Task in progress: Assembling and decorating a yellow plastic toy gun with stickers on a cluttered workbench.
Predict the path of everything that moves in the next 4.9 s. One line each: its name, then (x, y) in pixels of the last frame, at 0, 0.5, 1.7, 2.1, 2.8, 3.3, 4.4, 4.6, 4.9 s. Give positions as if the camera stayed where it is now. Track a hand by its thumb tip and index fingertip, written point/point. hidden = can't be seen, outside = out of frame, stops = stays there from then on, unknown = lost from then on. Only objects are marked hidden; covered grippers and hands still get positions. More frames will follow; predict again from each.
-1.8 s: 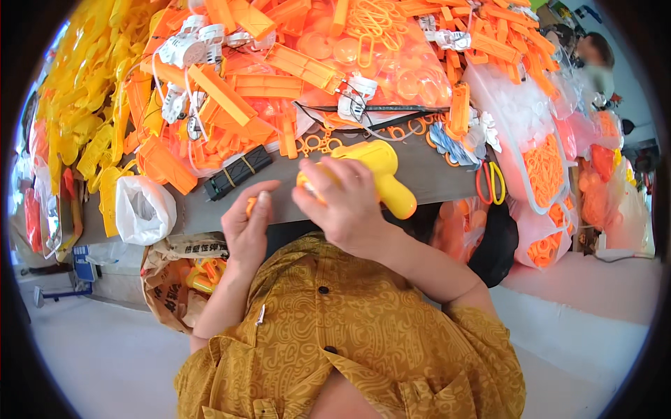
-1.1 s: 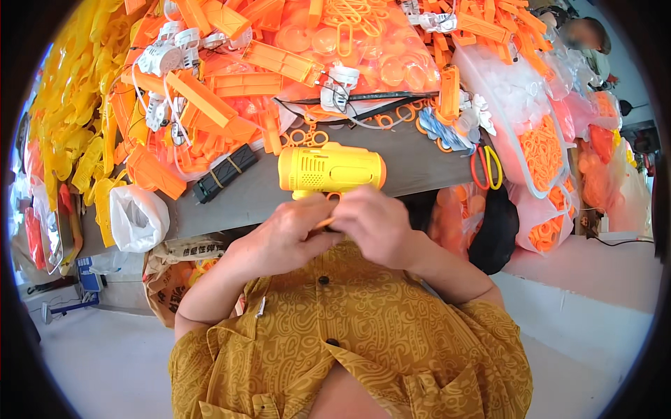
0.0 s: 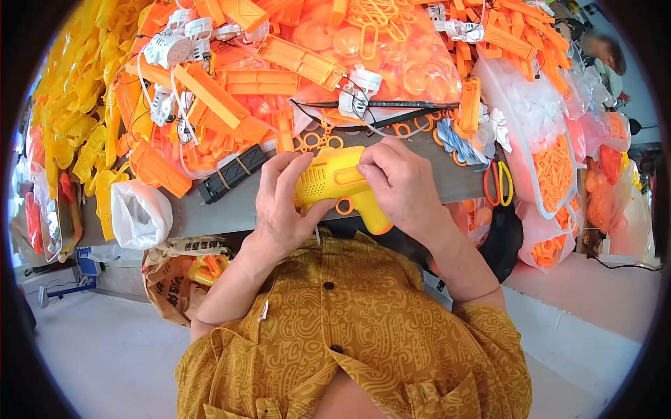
yellow toy gun with orange trim: (340, 180) (333, 168) (335, 166) (340, 164) (336, 163) (337, 163) (333, 163) (333, 162) (327, 165)
small orange oval ring: (350, 175) (340, 163) (348, 158) stops
small bunch of blue oval stickers: hidden hidden hidden hidden hidden hidden (455, 152) (456, 148) (470, 149)
left hand: (332, 198)/(310, 154) (321, 190)/(315, 158) (311, 183)/(304, 141) (321, 196)/(310, 154) (331, 205)/(330, 175) (325, 200)/(323, 169) (318, 202)/(316, 175) (316, 201)/(314, 173) (315, 196)/(313, 169)
right hand: (365, 164)/(371, 165) (355, 154)/(361, 151) (461, 163)/(474, 152) (441, 150)/(459, 134) (424, 161)/(434, 139) (461, 167)/(473, 150) (455, 166)/(462, 153) (464, 161)/(467, 153) (480, 152)/(480, 147)

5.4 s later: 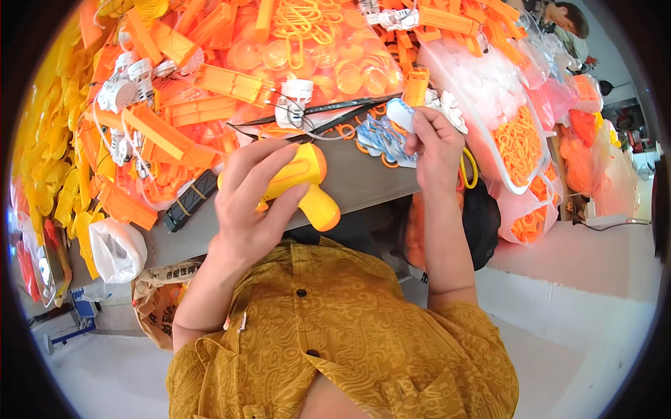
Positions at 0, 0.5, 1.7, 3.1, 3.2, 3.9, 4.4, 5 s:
small bunch of blue oval stickers: (402, 114) (289, 140) (265, 159) (264, 158) (264, 158) (259, 162) (248, 194) (268, 213)
blue oval logo sticker: hidden hidden hidden (280, 150) (279, 150) (275, 149) (338, 148) (320, 164)
left hand: (298, 187)/(291, 149) (299, 147)/(311, 123) (245, 145)/(270, 129) (273, 155)/(272, 166) (272, 155)/(272, 165) (252, 155)/(258, 151) (241, 184)/(243, 184) (270, 205)/(266, 200)
right hand: (416, 116)/(412, 110) (312, 154)/(314, 148) (295, 149)/(295, 141) (297, 147)/(297, 133) (297, 149)/(296, 137) (295, 154)/(294, 149) (350, 143)/(347, 144) (334, 172)/(329, 146)

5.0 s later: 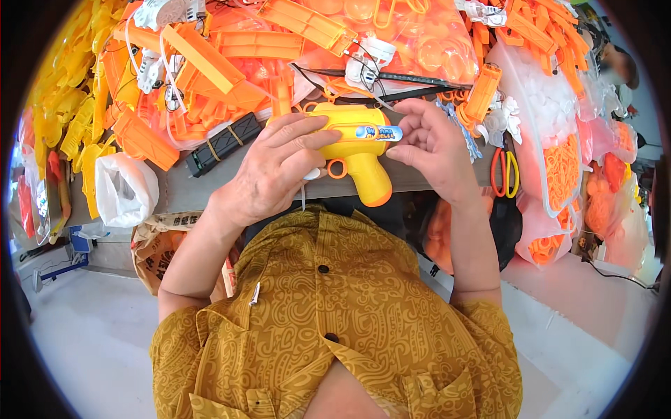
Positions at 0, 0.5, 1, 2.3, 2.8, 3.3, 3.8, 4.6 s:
yellow toy gun with orange trim: (348, 139) (349, 139) (349, 137) (349, 137) (343, 145) (218, 271) hidden hidden
small bunch of blue oval stickers: (312, 174) (310, 177) (313, 178) (305, 173) (292, 166) (110, 235) (189, 199) (380, 139)
blue oval logo sticker: (379, 133) (362, 133) (355, 132) (352, 134) (350, 136) hidden hidden hidden
left hand: (316, 165)/(314, 160) (313, 166)/(312, 161) (313, 167)/(314, 161) (309, 167)/(308, 162) (289, 158)/(293, 158) (91, 240)/(105, 231) (167, 189)/(184, 184) (356, 112)/(391, 117)
right hand: (391, 145)/(392, 116) (383, 143)/(380, 123) (370, 145)/(368, 123) (385, 130)/(387, 112) (379, 136)/(387, 109) (257, 274)/(223, 238) (241, 211)/(241, 204) (392, 151)/(399, 133)

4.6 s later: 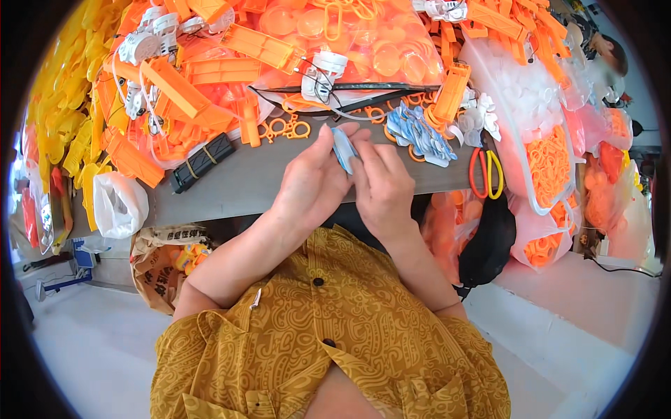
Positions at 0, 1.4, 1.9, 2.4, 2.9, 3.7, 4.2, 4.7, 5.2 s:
small bunch of blue oval stickers: (344, 149) (369, 144) (374, 149) (371, 145) (378, 147) (374, 144) (376, 144) (380, 140) (375, 139)
left hand: (318, 125)/(356, 127) (353, 131)/(382, 135) (368, 144)/(383, 136) (372, 149)/(383, 135) (378, 149)/(388, 137) (372, 145)/(385, 134) (374, 146)/(385, 134) (367, 138)/(382, 132) (370, 137)/(379, 134)
right hand: (356, 160)/(362, 142) (378, 160)/(377, 139) (387, 155)/(387, 147) (380, 164)/(381, 146) (391, 156)/(388, 146) (386, 163)/(386, 142) (393, 152)/(390, 141) (395, 146)/(392, 144) (391, 142)/(384, 144)

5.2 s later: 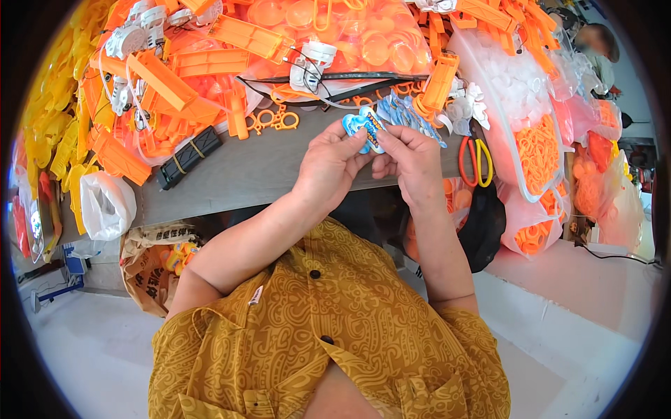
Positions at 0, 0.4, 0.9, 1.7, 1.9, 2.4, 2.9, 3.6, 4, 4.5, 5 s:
small bunch of blue oval stickers: (365, 129) (363, 129) (362, 160) (366, 143) (365, 141) hidden hidden (383, 140) (385, 141) stops
white motor wired to orange battery holder: (311, 66) (311, 66) (311, 66) (311, 66) (311, 66) (311, 66) (311, 66) (311, 66) (311, 66) (308, 82) (328, 76)
left hand: (359, 127)/(369, 124) (359, 128)/(371, 122) (364, 141)/(369, 149) (361, 155)/(369, 153) (362, 156)/(366, 147) (370, 156)/(382, 134) (372, 155)/(388, 130) (278, 175)/(279, 155) (253, 164)/(250, 147) (248, 158)/(247, 142) (47, 185)/(44, 178)
right hand: (381, 132)/(374, 134) (374, 140)/(370, 147) (384, 159)/(392, 156) (374, 150)/(375, 132) (373, 152)/(371, 134) (385, 155)/(385, 146) (391, 150)/(385, 137) (391, 145)/(392, 138) (328, 80)/(336, 55) (296, 65)/(304, 27) (359, 75)/(359, 53)

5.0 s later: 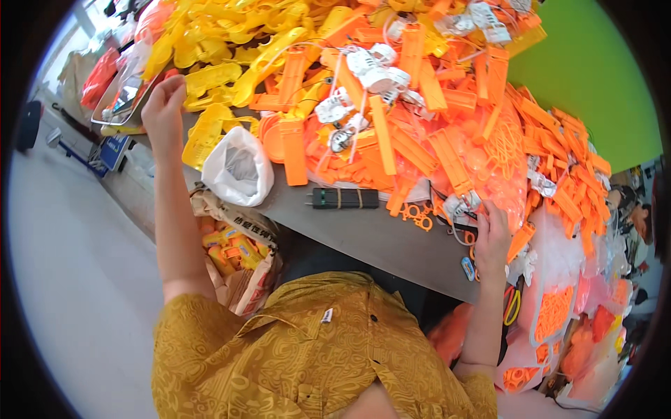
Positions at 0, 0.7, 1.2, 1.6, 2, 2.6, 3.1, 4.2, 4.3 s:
white motor wired to orange battery holder: (461, 205) (467, 204) (491, 196) (494, 191) (493, 191) (511, 164) (518, 167) (525, 118) (534, 122)
yellow toy gun half shell: hidden hidden (242, 87) (247, 81) (248, 70) (324, 157) (408, 262) (443, 268) (443, 268)
left hand: (187, 89)/(187, 80) (203, 117)/(195, 107) (272, 65)/(256, 49) (272, 64)/(256, 45) (263, 53)/(253, 43) unknown
right hand: (478, 216)/(486, 200) (465, 200)/(480, 191) (483, 195)/(499, 184) (494, 184)/(502, 170) (495, 180)/(500, 170) (527, 147)/(514, 138) (516, 143)/(514, 139) (533, 144)/(504, 157) (538, 141)/(513, 145)

